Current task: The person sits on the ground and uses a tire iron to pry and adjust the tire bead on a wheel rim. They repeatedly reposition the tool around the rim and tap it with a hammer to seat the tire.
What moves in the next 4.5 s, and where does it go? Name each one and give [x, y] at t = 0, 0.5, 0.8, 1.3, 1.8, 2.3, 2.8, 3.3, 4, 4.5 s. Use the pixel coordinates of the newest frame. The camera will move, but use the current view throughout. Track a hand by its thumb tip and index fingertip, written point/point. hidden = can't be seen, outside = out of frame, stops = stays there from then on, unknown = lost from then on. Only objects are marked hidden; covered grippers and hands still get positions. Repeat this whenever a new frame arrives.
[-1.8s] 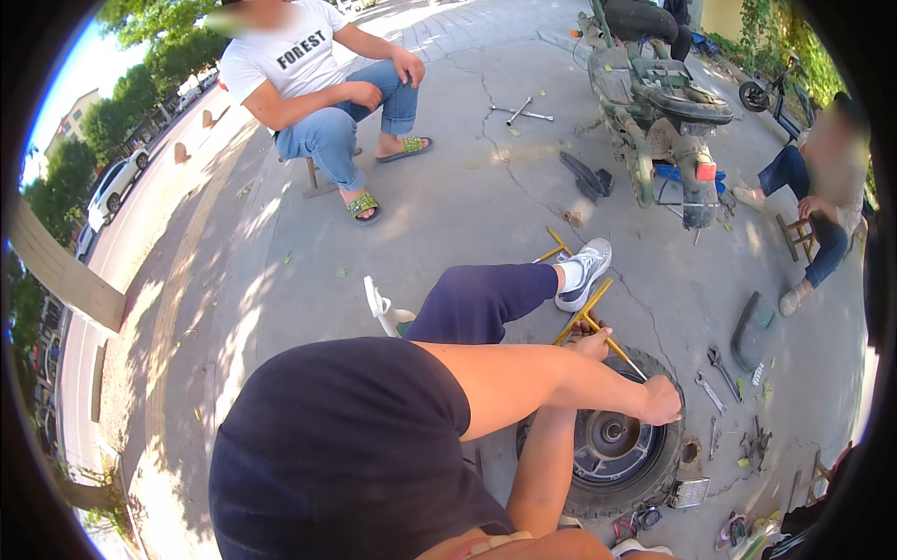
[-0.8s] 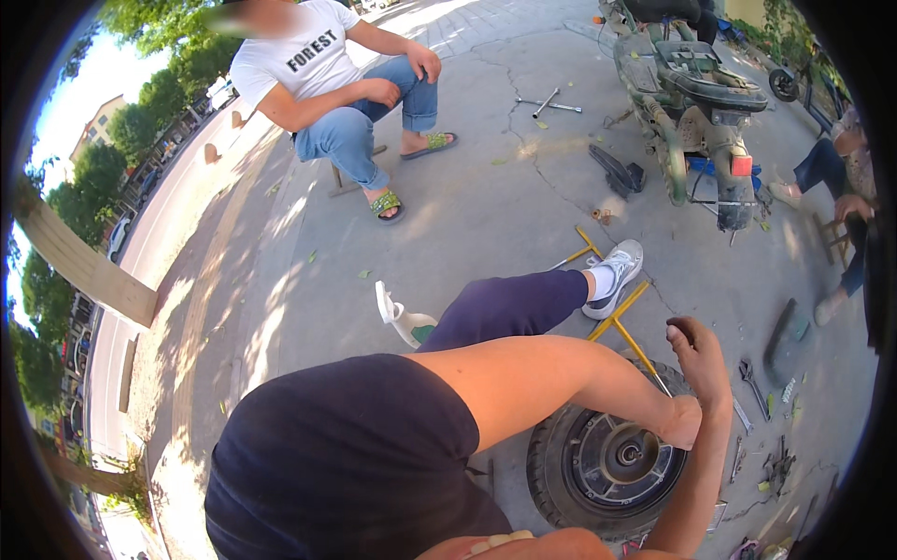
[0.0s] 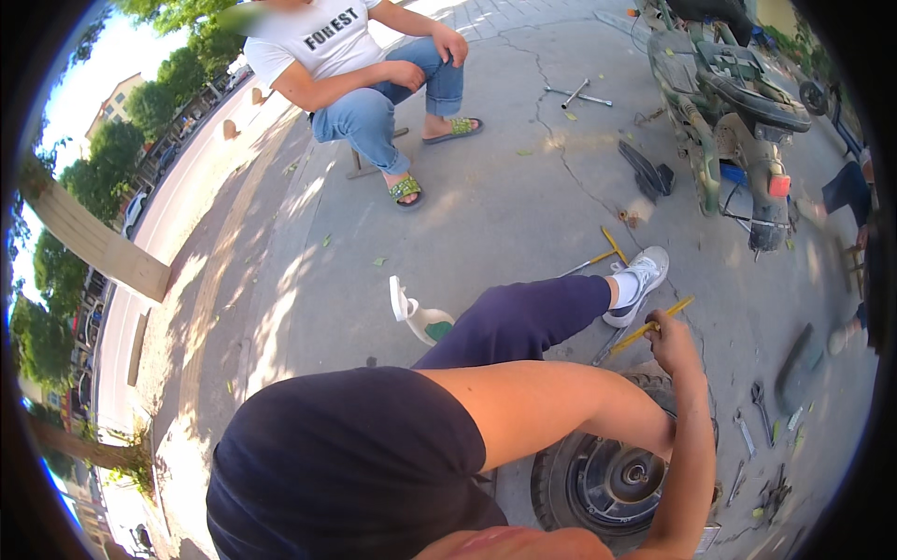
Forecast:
yellow T-handle socket wrench: [662, 322] [712, 365] [730, 366] [738, 401] [742, 434] [744, 466] [743, 496] [731, 496] [698, 528] [669, 539]
left hand: [700, 478]/[704, 477] [703, 484]/[711, 481] [702, 492]/[716, 487] [693, 471]/[694, 460] [686, 467]/[689, 458] [684, 459]/[688, 456] [692, 459]/[712, 463] [689, 455]/[702, 458] [688, 462]/[693, 462] [690, 457]/[692, 455]
right hand: [648, 334]/[650, 320] [705, 313]/[706, 305] [731, 314]/[732, 307] [773, 317]/[771, 314] [799, 361]/[794, 364] [799, 442]/[797, 443] [774, 513]/[777, 514] [742, 523]/[745, 520] [689, 558]/outside outside

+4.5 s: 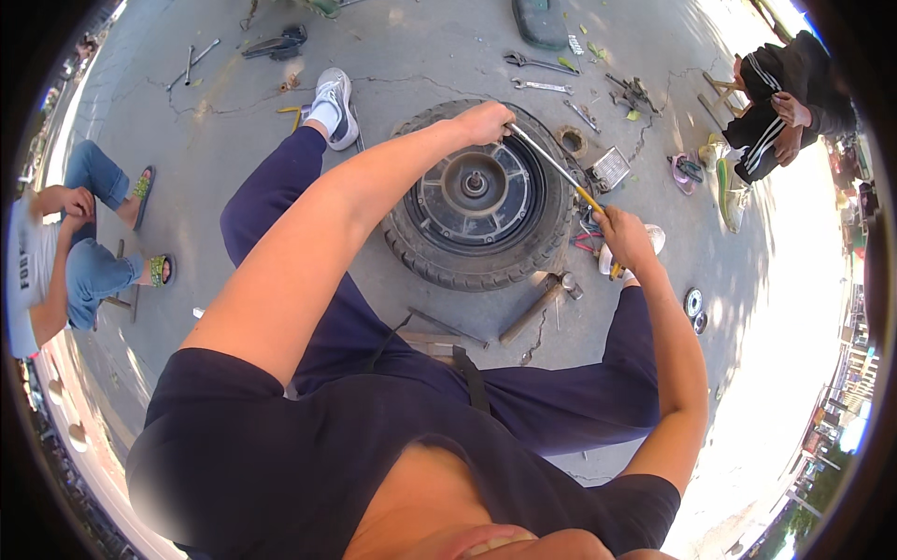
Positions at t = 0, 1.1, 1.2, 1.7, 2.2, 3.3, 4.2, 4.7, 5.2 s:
yellow T-handle socket wrench: [576, 186] [519, 211] [528, 209] [551, 193] [588, 179] [609, 136] [603, 258] [612, 258] [601, 255]
small tire valve stem: [507, 127] [502, 125] [502, 121] [492, 117] [506, 101] [522, 151] [530, 149] [515, 145] [520, 144]
left hand: [506, 134]/[506, 132] [493, 125]/[509, 130] [493, 124]/[508, 128] [488, 122]/[500, 125] [512, 111]/[513, 114] [530, 159]/[526, 159] [533, 155]/[528, 150] stops
right hand: [595, 213]/[608, 225] [517, 242]/[523, 262] [531, 240]/[537, 259] [563, 228]/[567, 232] [606, 215]/[611, 214] [641, 135]/[643, 142] [599, 292]/[585, 301] [605, 282]/[588, 287] [594, 280]/[577, 286]

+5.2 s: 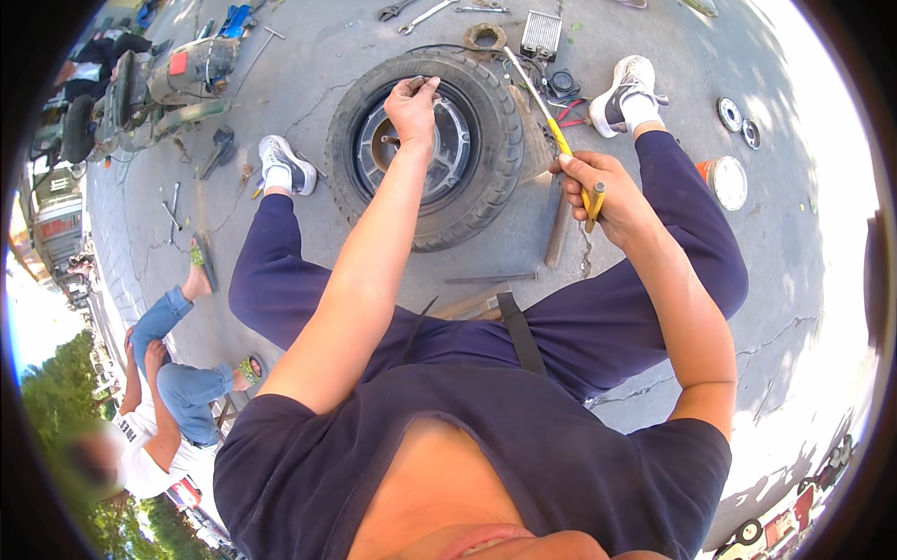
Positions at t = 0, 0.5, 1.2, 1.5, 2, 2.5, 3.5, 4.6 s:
yellow T-handle socket wrench: [552, 125] [546, 128] [540, 130] [538, 132] [535, 134] [534, 135] [488, 176] [437, 190]
left hand: [436, 78]/[430, 80] [437, 87]/[432, 78] [435, 87]/[424, 88] [436, 87]/[428, 83] [443, 92]/[430, 78] [439, 89]/[436, 88] [435, 92]/[432, 77] [427, 125]/[445, 124]

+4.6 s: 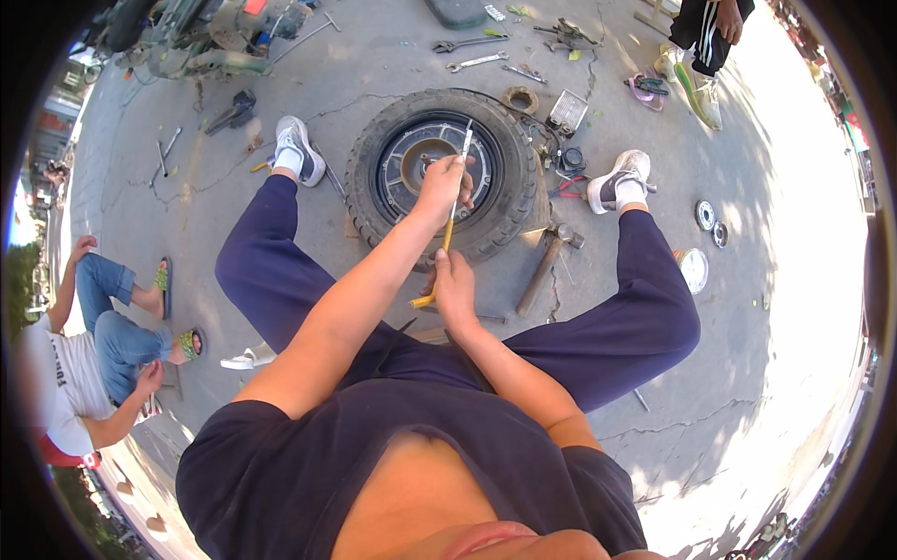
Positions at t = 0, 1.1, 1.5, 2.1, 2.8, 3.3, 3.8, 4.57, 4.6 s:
yellow T-handle socket wrench: [451, 217] [430, 197] [410, 193] [378, 148] [410, 90] [488, 61] [596, 126] [549, 173] [550, 177]
left hand: [461, 158]/[473, 163] [391, 281]/[394, 239] [375, 239]/[380, 232] [325, 151]/[327, 152] [383, 53]/[376, 57] [524, 9]/[511, 25] [633, 113]/[614, 131] [627, 219]/[610, 227] [624, 227]/[605, 234]
right hand: [442, 250]/[431, 263] [415, 218]/[408, 227] [439, 186]/[437, 194] [470, 132]/[469, 117] [471, 131]/[471, 125] [467, 130]/[475, 129] [471, 134]/[478, 127] [477, 299]/[473, 282] [485, 324]/[479, 310]

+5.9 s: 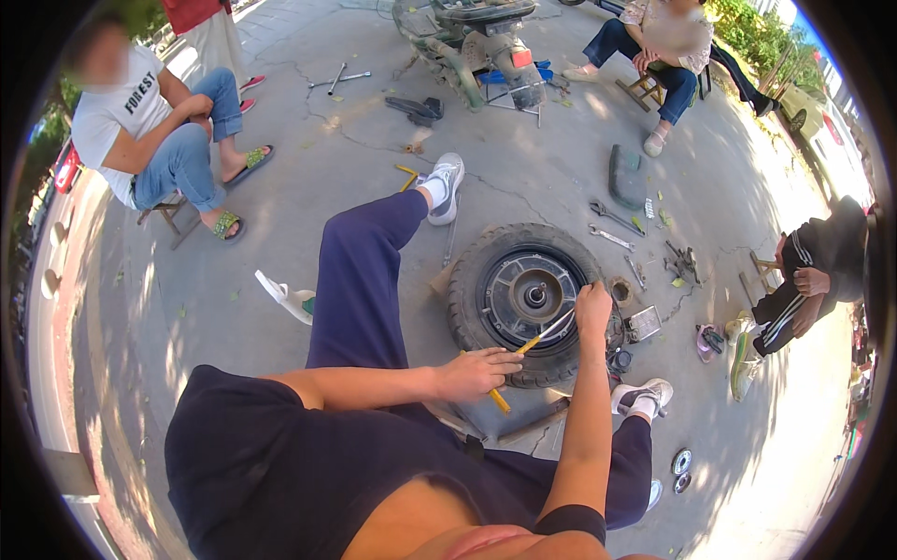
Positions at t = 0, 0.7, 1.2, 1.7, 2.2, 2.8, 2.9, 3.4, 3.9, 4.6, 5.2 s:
yellow T-handle socket wrench: [535, 340] [517, 321] [535, 342] [519, 320] [506, 298] [507, 280] [508, 278] [510, 270] [511, 269] [522, 313] [536, 392]
left hand: [496, 386]/[509, 377] [477, 344]/[491, 322] [505, 378]/[516, 347] [482, 330]/[489, 324] [463, 283]/[468, 291] [464, 251]/[468, 261] [465, 248]/[469, 259] [469, 235]/[473, 245] [471, 234]/[475, 244] [486, 320]/[499, 317] [492, 446]/[519, 405]
right hand: [591, 284]/[591, 285] [588, 281]/[588, 286] [590, 280]/[589, 290] [588, 282]/[586, 295] [588, 281]/[584, 294] [590, 280]/[586, 291] [591, 280]/[586, 291] [592, 281]/[587, 291] [591, 280]/[587, 290] [594, 275]/[587, 286] [593, 319]/[590, 326]

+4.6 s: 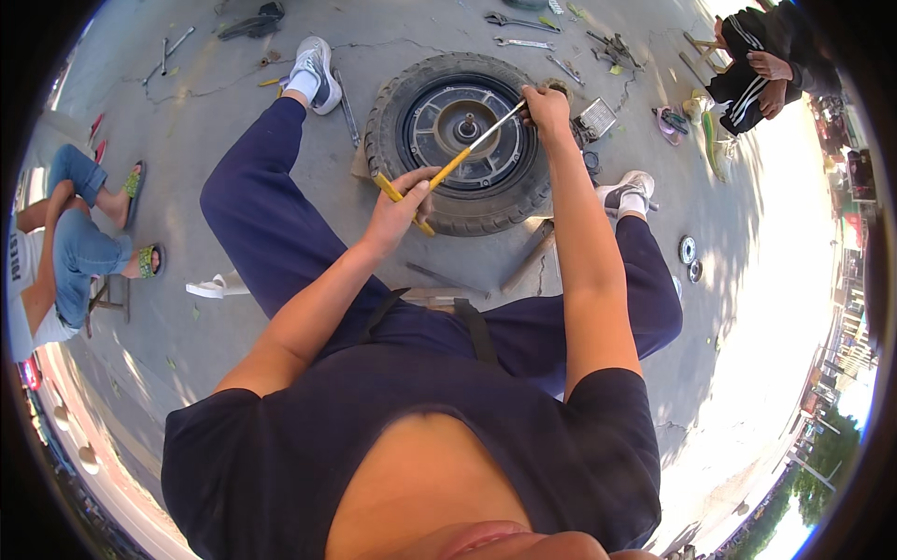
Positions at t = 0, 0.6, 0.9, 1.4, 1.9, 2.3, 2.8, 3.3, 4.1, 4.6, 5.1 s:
yellow T-handle socket wrench: [461, 155] [517, 233] [474, 223] [445, 208] [446, 216] [448, 214] [473, 211] [469, 211] [408, 226] [467, 218] [473, 206]
small tire valve stem: hidden [537, 142] [503, 117] [421, 110] [420, 126] [422, 122] hidden hidden hidden hidden hidden
left hand: [426, 181]/[439, 171] [500, 311]/[505, 254] [459, 309]/[461, 244] [475, 291]/[447, 230] [481, 300]/[453, 238] [481, 297]/[459, 241] [517, 281]/[507, 249] [512, 282]/[510, 258] [405, 280]/[434, 281] [505, 299]/[511, 266] [521, 279]/[529, 263]
right hand: [523, 85]/[520, 99] [543, 131]/[543, 139] [509, 106]/[506, 115] [419, 110]/[429, 110] [419, 124]/[427, 122] [419, 121]/[426, 118] [422, 125]/[423, 124] [419, 127]/[424, 125] [416, 130]/[420, 130] [424, 134]/[427, 136] [426, 134]/[428, 134]

